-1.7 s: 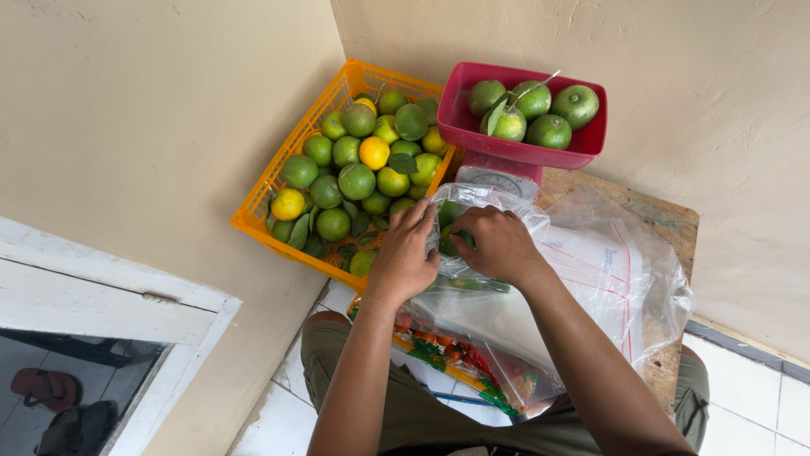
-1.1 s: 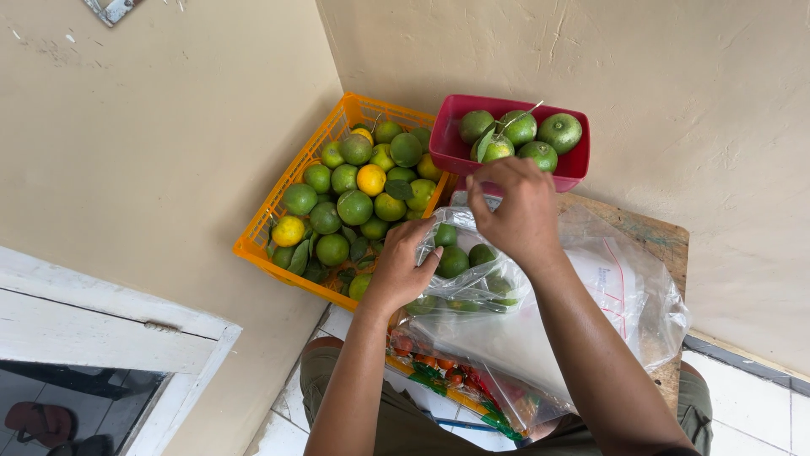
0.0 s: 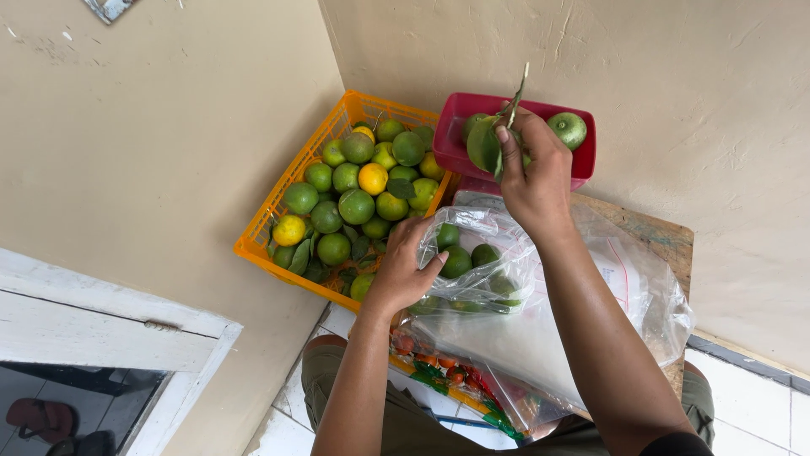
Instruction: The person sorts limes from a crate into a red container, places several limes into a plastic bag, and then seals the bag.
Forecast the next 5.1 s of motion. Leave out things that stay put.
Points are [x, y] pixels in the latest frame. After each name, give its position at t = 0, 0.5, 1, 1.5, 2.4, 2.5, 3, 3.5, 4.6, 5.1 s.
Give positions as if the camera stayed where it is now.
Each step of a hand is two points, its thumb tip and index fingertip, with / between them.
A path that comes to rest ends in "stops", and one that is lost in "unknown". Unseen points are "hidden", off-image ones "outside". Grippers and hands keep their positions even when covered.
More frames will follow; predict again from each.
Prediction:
clear zip plastic bag: [471, 263] [471, 263] [470, 257] [470, 259] [469, 257] [470, 258] [469, 255] [471, 255] [487, 262] [483, 259]
lime with stem and leaf: [496, 143] [468, 237] [470, 233] [472, 232] [466, 229] [467, 229] [472, 226] [476, 224] stops
left hand: [447, 255]/[435, 216] [442, 265]/[433, 228] [438, 270]/[434, 210] [436, 272]/[438, 217] [428, 274]/[429, 213] [428, 274]/[427, 213] [428, 270]/[427, 214] [432, 265]/[437, 216] [465, 227]/[479, 194] [454, 230]/[468, 200]
right hand: [504, 129]/[498, 128] [468, 218]/[470, 220] [467, 254]/[472, 218] [477, 254]/[481, 226] [469, 267]/[446, 243] [467, 270]/[446, 254] [464, 263]/[441, 230] [465, 271]/[444, 245] [511, 173]/[524, 146] [514, 156]/[538, 145]

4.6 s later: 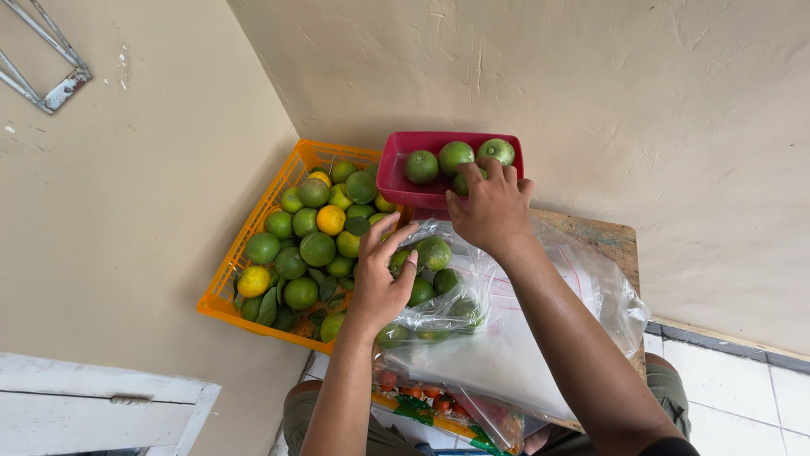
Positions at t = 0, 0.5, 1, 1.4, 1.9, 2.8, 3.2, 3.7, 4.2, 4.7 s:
green lime: [466, 182] [464, 181] [463, 166] [431, 228] [405, 277] [409, 295] [410, 292] [418, 294] stops
left hand: [412, 255]/[420, 223] [402, 260]/[410, 230] [377, 269]/[384, 242] [397, 284]/[396, 261] [383, 307]/[380, 248] [383, 300]/[375, 244] [389, 294]/[383, 244] [390, 292]/[383, 249] [386, 260]/[381, 225] [392, 267]/[380, 230]
right hand: [451, 199]/[460, 173] [454, 183]/[475, 170] [453, 184]/[475, 153] [430, 230]/[441, 205] [400, 285]/[408, 258] [406, 298]/[393, 291] [408, 288]/[395, 281] [419, 271]/[406, 267] [420, 197]/[413, 189] [409, 181]/[419, 161]

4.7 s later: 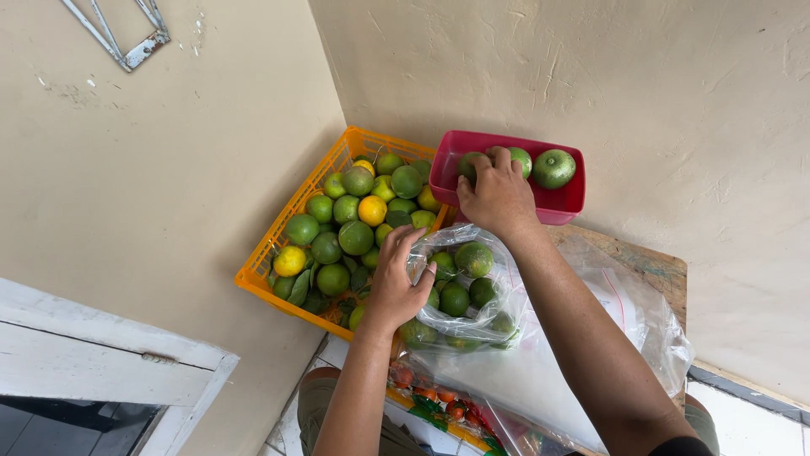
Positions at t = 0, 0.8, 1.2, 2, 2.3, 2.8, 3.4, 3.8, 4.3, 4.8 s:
dull green lime: [471, 166] [470, 172] [492, 177] [492, 252] [485, 251] [450, 250] [447, 263] [469, 258] stops
left hand: [433, 268]/[426, 229] [427, 268]/[429, 235] [427, 267]/[428, 234] [504, 281]/[482, 228] [487, 268]/[470, 219] [437, 253]/[428, 227] [459, 276]/[436, 235] [469, 281]/[444, 235] [480, 273]/[459, 236] [431, 258]/[423, 242]
right hand: [461, 182]/[472, 163] [463, 188]/[480, 159] [474, 190]/[499, 153] [514, 237]/[491, 216] [513, 241]/[494, 207] [481, 259]/[473, 229] [458, 257]/[452, 242] [487, 245]/[471, 247] [493, 246]/[474, 248] [475, 250]/[466, 242]

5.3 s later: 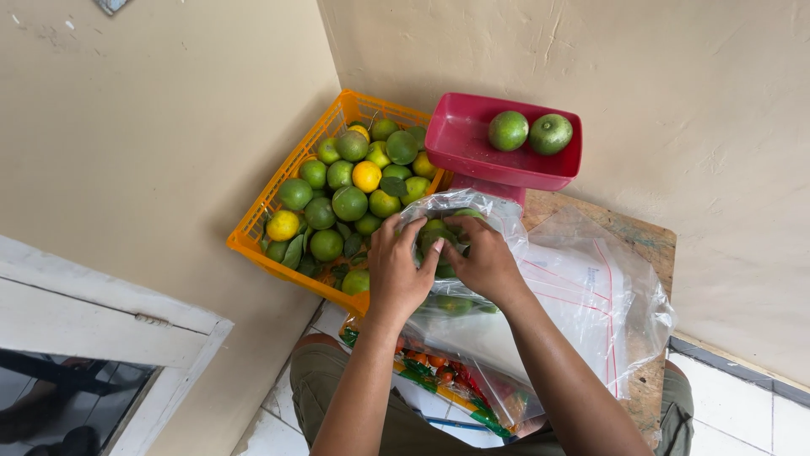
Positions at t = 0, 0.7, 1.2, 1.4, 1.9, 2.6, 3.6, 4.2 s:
dull green lime: [437, 241] [441, 279] stops
glossy green lime: [508, 130] [508, 130] [508, 130] [508, 130] [508, 130] [497, 137] [470, 154] [432, 229]
left hand: [440, 243]/[423, 220] [468, 184]/[447, 149] [465, 184]/[445, 149] [463, 185]/[444, 149] [460, 188]/[443, 151] [463, 192]/[443, 154] [453, 187]/[432, 155] [420, 224]/[428, 206]
right hand: [442, 239]/[448, 220] [509, 132]/[522, 114] [505, 142]/[518, 113] [507, 142]/[517, 114] [507, 144]/[518, 114] [492, 159]/[496, 118] [460, 186]/[478, 124] [424, 249]/[429, 201]

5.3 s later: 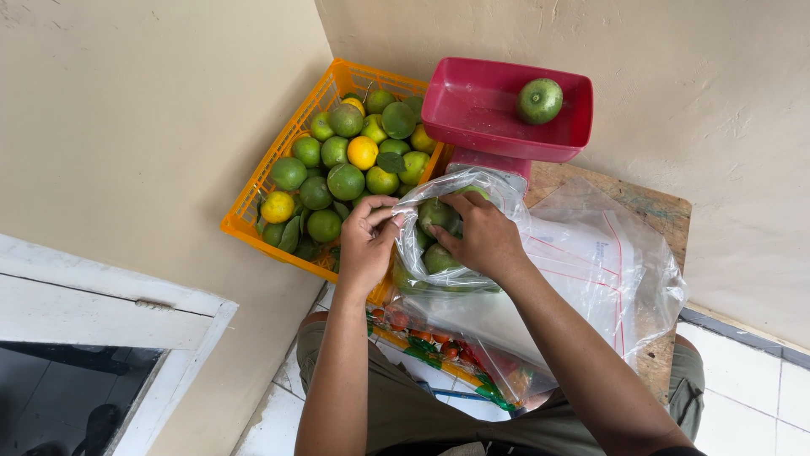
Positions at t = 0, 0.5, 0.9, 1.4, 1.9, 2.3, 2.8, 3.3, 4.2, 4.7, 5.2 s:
pale-topped green lime: [539, 100] [539, 100] [539, 100] [523, 106] [498, 113] [522, 101] [476, 219] [474, 230] [475, 235] [475, 235] hidden
left hand: [401, 218]/[400, 200] [405, 218]/[398, 201] [452, 184]/[447, 163] [485, 183]/[482, 132] [479, 182]/[482, 133] [478, 172]/[483, 125] [431, 222]/[401, 190] [407, 223]/[406, 226] [428, 224]/[421, 229] [425, 219]/[406, 208] [390, 190]/[383, 183]
right hand: [435, 232]/[442, 200] [448, 218]/[449, 200] [507, 148]/[514, 129] [523, 122]/[523, 87] [486, 131]/[497, 97] [495, 124]/[527, 68] [464, 238]/[482, 198] [473, 253]/[476, 213] [508, 223]/[507, 222] [537, 211]/[533, 212] [575, 192]/[589, 186]

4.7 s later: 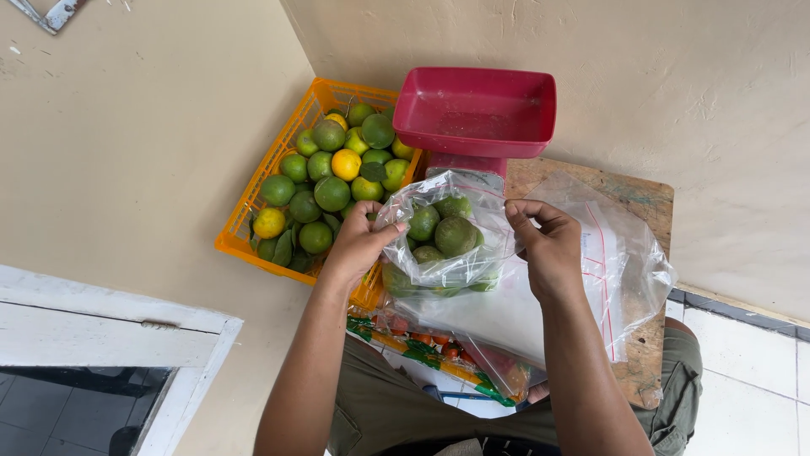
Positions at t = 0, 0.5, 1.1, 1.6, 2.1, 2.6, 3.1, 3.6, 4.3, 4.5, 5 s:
clear zip plastic bag: [443, 237] [445, 237] [449, 247] [427, 252] [436, 243] [436, 240] [435, 254] [436, 250] [432, 260] [430, 257] [435, 247]
left hand: [404, 223]/[387, 214] [363, 197]/[357, 192] [381, 242]/[389, 234] [322, 234]/[323, 237] [354, 219]/[336, 219] [325, 210]/[318, 215] [315, 220]/[301, 231] [337, 235]/[328, 243] [312, 238]/[291, 249] [308, 231]/[286, 241] [313, 224]/[312, 207]
right hand: [510, 206]/[507, 208] [541, 185]/[553, 179] [524, 221]/[514, 225] [522, 192]/[540, 201] [535, 187]/[543, 193] [550, 190]/[556, 192] [548, 218]/[554, 214] [538, 222]/[550, 229] [558, 218]/[580, 228] [560, 199]/[575, 209] [556, 180]/[564, 179]

